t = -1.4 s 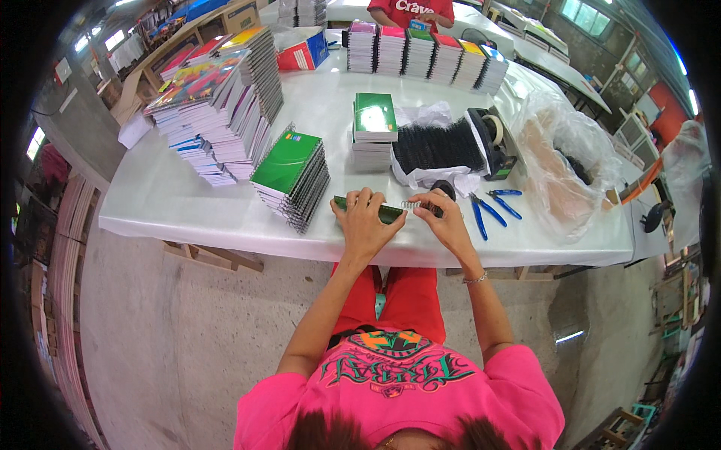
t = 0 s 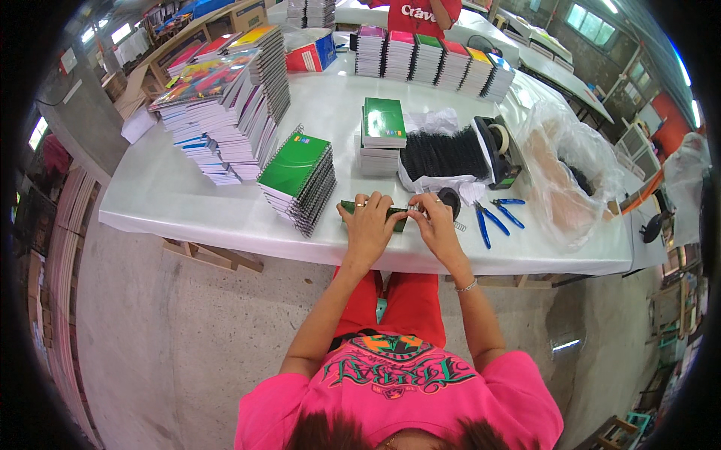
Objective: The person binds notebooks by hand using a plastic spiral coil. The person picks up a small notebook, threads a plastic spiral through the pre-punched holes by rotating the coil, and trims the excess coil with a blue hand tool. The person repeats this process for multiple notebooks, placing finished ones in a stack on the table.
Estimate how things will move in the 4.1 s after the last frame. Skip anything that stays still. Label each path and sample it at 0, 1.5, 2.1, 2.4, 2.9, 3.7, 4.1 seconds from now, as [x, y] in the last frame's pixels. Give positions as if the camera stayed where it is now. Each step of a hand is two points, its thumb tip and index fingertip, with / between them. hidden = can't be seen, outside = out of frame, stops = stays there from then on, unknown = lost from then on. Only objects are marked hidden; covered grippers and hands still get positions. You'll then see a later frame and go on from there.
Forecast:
small green notebook: [374, 215] [380, 215] [382, 224] [389, 222] [389, 224] stops
black spiral coil: [436, 217] [436, 216] [429, 244] [438, 245] [433, 250] [421, 243] [421, 249]
black rubber pad: [448, 202] [448, 202] [444, 207] [443, 207] [431, 215] [424, 224] [419, 232]
left hand: [402, 215]/[388, 206] [385, 218]/[361, 195] [389, 231]/[365, 194] [399, 234]/[363, 178] [399, 237]/[367, 183] [398, 235]/[375, 194] [394, 236]/[378, 202]
right hand: [409, 214]/[412, 207] [398, 210]/[403, 208] [437, 232]/[442, 202] [438, 233]/[445, 209] [444, 222]/[443, 221] [435, 237]/[436, 233] [439, 243]/[439, 237]

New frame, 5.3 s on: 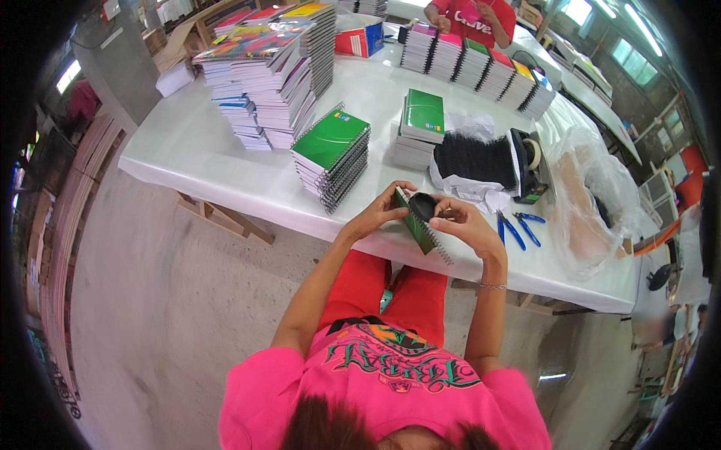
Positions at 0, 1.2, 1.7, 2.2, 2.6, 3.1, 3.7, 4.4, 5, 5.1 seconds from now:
small green notebook: [416, 223] [426, 211] [427, 211] [426, 210] [425, 210] [371, 131] [327, 133] stops
small green notebook: [425, 112] [425, 112] [425, 112] [425, 112] [425, 112] [425, 112] [425, 112] [420, 110] [412, 147] [414, 165]
black spiral coil: [430, 232] [429, 199] [429, 201] [427, 200] [427, 200] [367, 107] [312, 112] [312, 120] stops
black rubber pad: [422, 207] [463, 205] stops
blue-handled cutting pliers: [508, 228] [519, 224] [412, 225] [408, 229] [408, 251] [508, 218] [515, 219] stops
left hand: [410, 210]/[413, 185] [407, 201]/[405, 193] [407, 209]/[408, 198] [401, 212]/[407, 201] [400, 215]/[408, 201] [349, 135]/[344, 122] [296, 130]/[294, 131] [300, 136]/[290, 133] [397, 161]/[392, 150] [394, 173]/[390, 163]
right hand: [433, 216]/[438, 214] [506, 227]/[525, 218] [405, 239]/[421, 214] [400, 240]/[416, 218] [404, 239]/[408, 230] [496, 220]/[506, 212] [510, 213]/[522, 204] [431, 113]/[444, 115] [421, 170]/[422, 151] [438, 169]/[436, 155]

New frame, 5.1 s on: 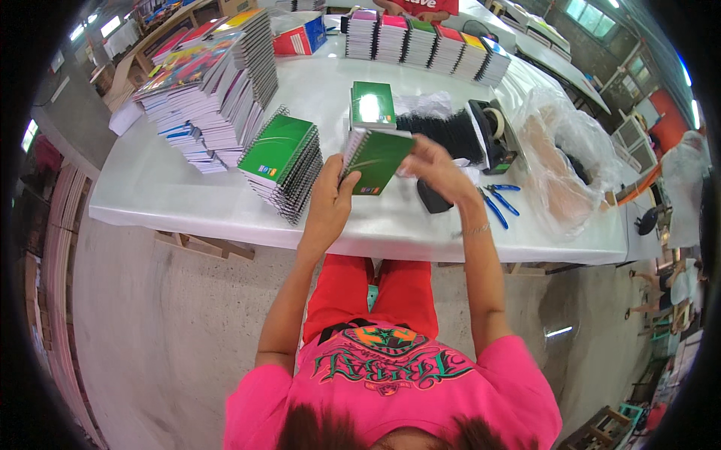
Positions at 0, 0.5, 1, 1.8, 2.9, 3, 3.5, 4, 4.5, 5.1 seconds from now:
small green notebook: [376, 162] [368, 211] [370, 207] stops
black spiral coil: hidden hidden hidden [427, 112] [431, 186] [428, 197] [424, 211] [424, 214] [426, 213] [434, 214]
left hand: [357, 174]/[352, 163] [359, 214]/[371, 198] [406, 227]/[379, 200] [403, 215]/[382, 203] stops
right hand: [404, 161]/[400, 146] [418, 133]/[431, 123] [416, 126]/[426, 118] [437, 111]/[434, 104] [426, 192]/[419, 180] [422, 207]/[418, 194] [416, 218]/[418, 205] [413, 217]/[416, 207] [415, 216]/[417, 205] [417, 213]/[412, 204]

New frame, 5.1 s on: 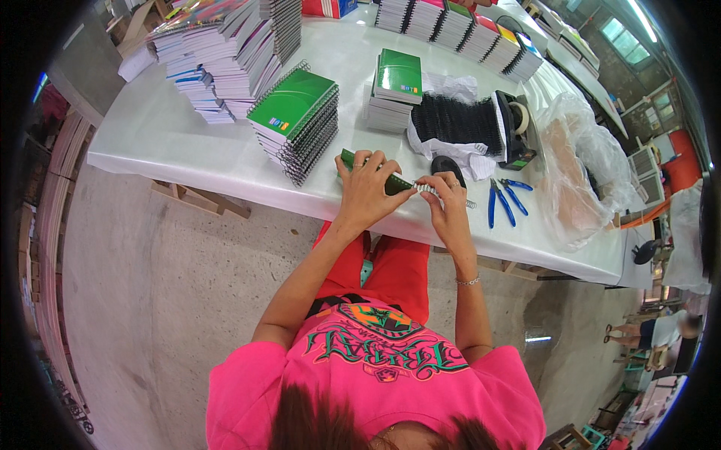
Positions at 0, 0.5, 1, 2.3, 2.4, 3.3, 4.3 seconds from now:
small green notebook: [377, 174] [377, 177] [383, 177] [382, 175] [382, 174] [387, 182] [390, 187]
black spiral coil: [443, 196] [442, 195] [443, 192] [436, 209] [436, 211] [433, 232] [417, 213]
black rubber pad: [447, 171] [447, 171] [447, 171] [437, 173] [436, 173] [430, 200] [427, 186]
left hand: [411, 193]/[395, 176] [403, 186]/[394, 168] [385, 175]/[391, 156] [377, 175]/[365, 150] [377, 174]/[366, 149] [394, 193]/[376, 140] [392, 196]/[381, 147]
right hand: [426, 192]/[422, 183] [421, 185]/[421, 181] [415, 179]/[419, 171] [436, 209]/[438, 191] [433, 203]/[439, 188] [452, 202]/[446, 203] [431, 195]/[436, 193]

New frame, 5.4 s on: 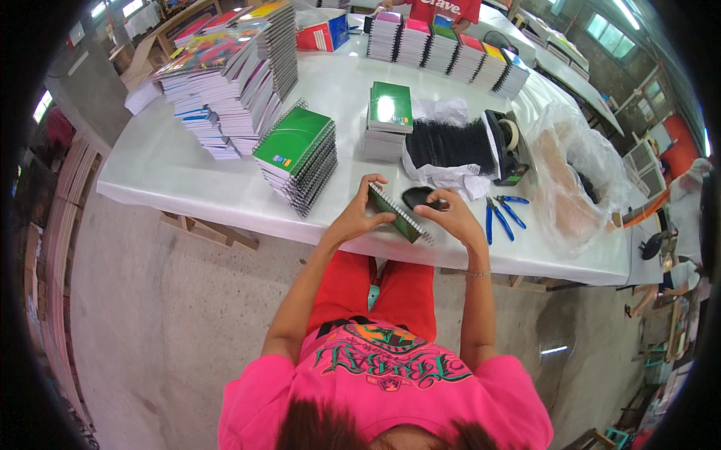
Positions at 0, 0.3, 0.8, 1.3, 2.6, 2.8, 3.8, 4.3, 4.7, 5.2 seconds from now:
small green notebook: [395, 213] [407, 204] [408, 205] [407, 208] [327, 108] [293, 94] [296, 142] stops
small green notebook: [391, 106] [391, 106] [391, 106] [391, 106] [391, 106] [391, 106] [391, 106] [391, 106] [398, 106] [395, 172]
black spiral coil: [406, 216] [410, 193] [412, 195] [411, 198] [335, 78] [314, 80] [317, 148] stops
black rubber pad: [424, 199] [455, 201] stops
blue-handled cutting pliers: [496, 217] [496, 217] [485, 212] [388, 225] [502, 212] [498, 211] [499, 209] [500, 215] stops
left hand: [396, 218]/[383, 179] [391, 201]/[380, 185] [387, 199]/[388, 190] [382, 206]/[388, 194] [287, 97]/[282, 71] [278, 60]/[297, 41] [336, 119]/[349, 130] [333, 114]/[357, 109] [376, 155]/[393, 137] [375, 172]/[374, 160]
right hand: [419, 213]/[429, 209] [464, 217]/[482, 196] [468, 222]/[489, 201] [382, 247]/[400, 215] [496, 219]/[508, 204] [492, 219]/[504, 206] [496, 213]/[508, 204] [422, 112]/[429, 110] [410, 111]/[409, 113] [411, 184]/[408, 166]

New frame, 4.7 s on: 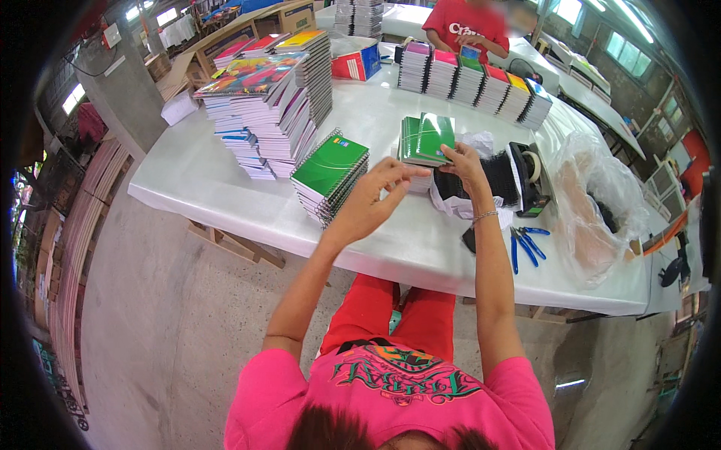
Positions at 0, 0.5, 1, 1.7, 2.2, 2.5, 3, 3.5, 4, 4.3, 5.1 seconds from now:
small green notebook: [429, 139] [425, 203] [408, 232] [411, 232] [409, 232] [410, 232] [410, 231] [409, 230] [416, 226] [422, 236] [425, 237]
black spiral coil: hidden hidden hidden [467, 231] [459, 240] [460, 242] [472, 242] [466, 238] [465, 257] [464, 266] [461, 268]
left hand: [408, 187]/[424, 171] [406, 202]/[405, 191] [401, 236]/[412, 225] [442, 243]/[420, 226] [440, 243]/[421, 227] [439, 243]/[420, 228] [438, 238]/[420, 225] [418, 230]/[403, 206] [419, 233]/[405, 212] [428, 244]/[411, 213] [430, 247]/[415, 212]
right hand: [440, 145]/[439, 146] [438, 215]/[436, 198] [469, 189]/[475, 183] [464, 235]/[461, 223] [454, 245]/[453, 233] [452, 247]/[451, 235] [450, 235]/[451, 231] [444, 231]/[447, 229] [471, 251]/[480, 230] [469, 259]/[477, 236] [468, 251]/[469, 246]

